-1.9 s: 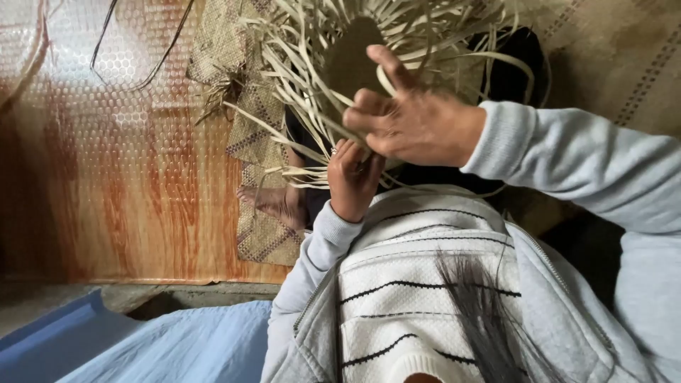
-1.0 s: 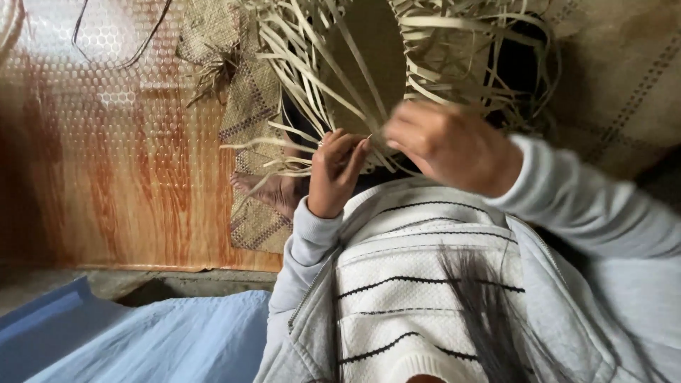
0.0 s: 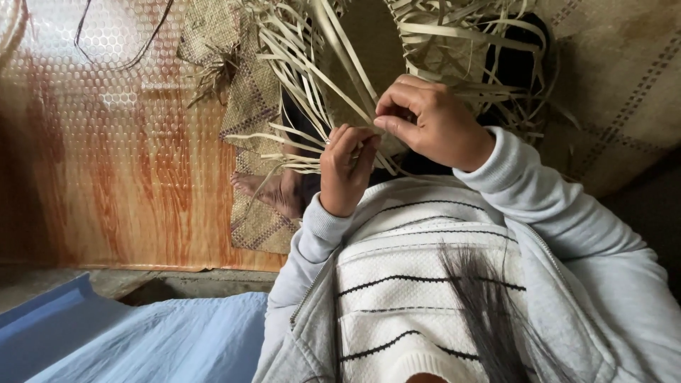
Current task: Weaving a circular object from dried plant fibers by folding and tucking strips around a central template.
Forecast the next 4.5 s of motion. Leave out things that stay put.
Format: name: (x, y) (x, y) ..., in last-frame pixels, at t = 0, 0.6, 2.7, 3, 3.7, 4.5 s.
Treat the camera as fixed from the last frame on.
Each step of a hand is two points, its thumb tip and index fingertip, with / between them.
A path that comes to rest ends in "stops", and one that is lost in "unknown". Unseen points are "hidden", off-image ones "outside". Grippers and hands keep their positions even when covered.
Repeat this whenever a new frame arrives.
left hand: (379, 137)/(378, 141) (380, 145)/(369, 154) (393, 146)/(378, 151) (395, 137)/(378, 151) (387, 133)/(378, 148) (397, 139)/(375, 151)
right hand: (378, 122)/(382, 120) (386, 187)/(386, 186) unknown

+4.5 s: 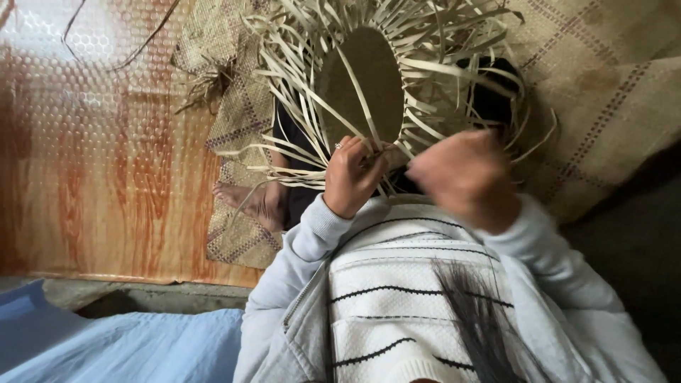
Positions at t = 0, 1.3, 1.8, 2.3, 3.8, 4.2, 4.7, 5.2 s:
partly woven straw basket with loose strips: (385, 94) (387, 96) (391, 101) (386, 93) (382, 88) (382, 94) (389, 90) (397, 84)
left hand: (395, 156)/(373, 166) (392, 157)/(382, 153) (399, 163)/(391, 162) (396, 148)/(393, 143) (289, 143)/(294, 132) (134, 227)/(140, 208) (376, 148)/(379, 129) (351, 132)/(350, 133)
right hand: (426, 164)/(417, 164) (393, 55)/(404, 67) unknown

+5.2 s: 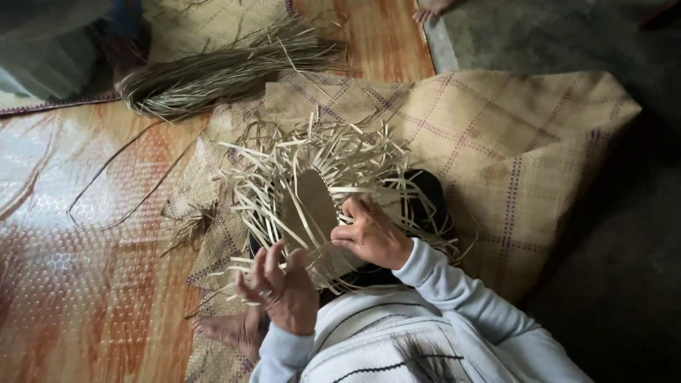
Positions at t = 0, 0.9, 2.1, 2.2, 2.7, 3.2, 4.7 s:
partly woven straw basket with loose strips: (332, 207) (309, 218) (320, 213) stops
left hand: (303, 248)/(302, 249) (298, 270)/(283, 264) (311, 268)/(312, 274) (308, 268)/(311, 270) (315, 272)/(313, 274) (314, 268)/(315, 275) (323, 266)/(315, 273)
right hand: (333, 244)/(338, 239) (319, 258)/(319, 248) (304, 262)/(315, 259) (318, 281)/(329, 277) (336, 306)/(333, 308) (330, 284)/(333, 277) (334, 303)/(334, 296)

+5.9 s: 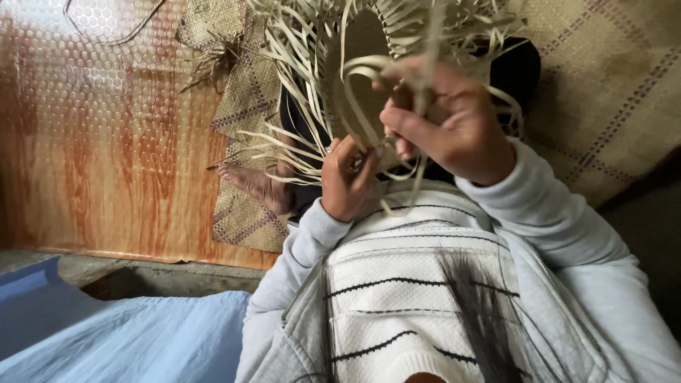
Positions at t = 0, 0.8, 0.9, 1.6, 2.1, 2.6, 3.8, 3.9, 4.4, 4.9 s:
partly woven straw basket with loose strips: (387, 80) (388, 82) (388, 81) (395, 81) (393, 81) (389, 67) (399, 75) (403, 74) (412, 79) (386, 79)
left hand: (380, 156)/(376, 153) (377, 142)/(375, 151) (375, 140)/(374, 151) (389, 152)/(374, 158) (394, 141)/(388, 139) (374, 78)/(372, 69) (281, 31)/(271, 23) (310, 64)/(283, 41) (400, 145)/(405, 116) (201, 199)/(197, 176)
right hand: (387, 120)/(376, 93) (407, 139)/(418, 147) (414, 178)/(420, 178) (402, 162)/(403, 166) (391, 140)/(377, 113) (463, 188)/(467, 166) (431, 162)/(439, 143) (440, 145)/(452, 127) (395, 188)/(401, 180) (407, 128)/(414, 113)

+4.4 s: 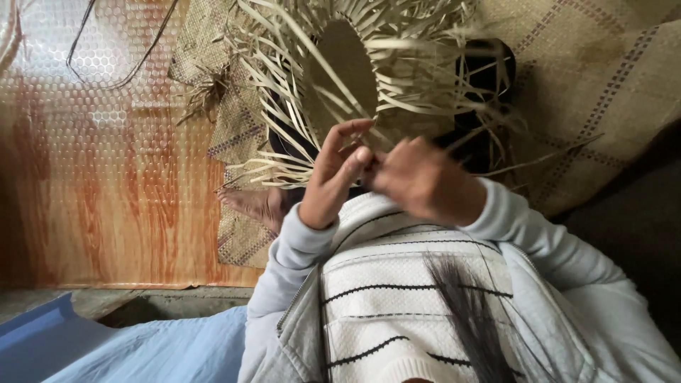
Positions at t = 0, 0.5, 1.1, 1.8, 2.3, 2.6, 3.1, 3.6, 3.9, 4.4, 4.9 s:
partly woven straw basket with loose strips: (375, 85) (356, 85) (361, 86) (354, 91) (354, 96) (358, 96) (350, 98) (350, 99) (355, 97) stops
left hand: (370, 152)/(373, 122) (196, 225)/(190, 203) (363, 129)/(359, 124) (334, 164)/(337, 168) (343, 176)/(346, 173) (345, 177)/(349, 177) (338, 173)/(340, 185) (350, 178)/(348, 183) (348, 171)/(348, 174) (357, 173)/(355, 183) (352, 169)/(352, 176)
right hand: (376, 192)/(382, 184) (383, 131)/(388, 115) (381, 137)/(380, 137) (381, 148)/(379, 157) (423, 179)/(411, 174) (348, 166)/(349, 162) (364, 211)/(372, 208) (393, 217)/(396, 212) (366, 188)/(375, 182) (349, 148)/(337, 145) (348, 164)/(354, 160)

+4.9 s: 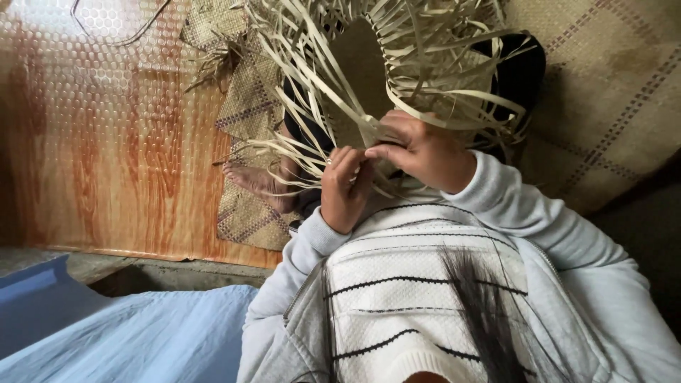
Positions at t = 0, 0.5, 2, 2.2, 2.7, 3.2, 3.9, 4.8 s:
partly woven straw basket with loose strips: (387, 87) (381, 88) (383, 72) (387, 68) (382, 74) (386, 76) (386, 72) (391, 78)
left hand: (374, 156)/(373, 163) (374, 160)/(367, 164) (382, 147)/(376, 146) (375, 138)/(370, 134) (383, 142)/(374, 157) (389, 142)/(375, 151) (320, 47)/(331, 44) (373, 141)/(376, 144)
right hand: (370, 151)/(377, 147) (392, 203)/(411, 196) (378, 142)/(385, 130) (378, 190)/(389, 181) (399, 149)/(411, 149) (420, 119)/(414, 117) (470, 184)/(483, 153) (415, 110)/(417, 101)

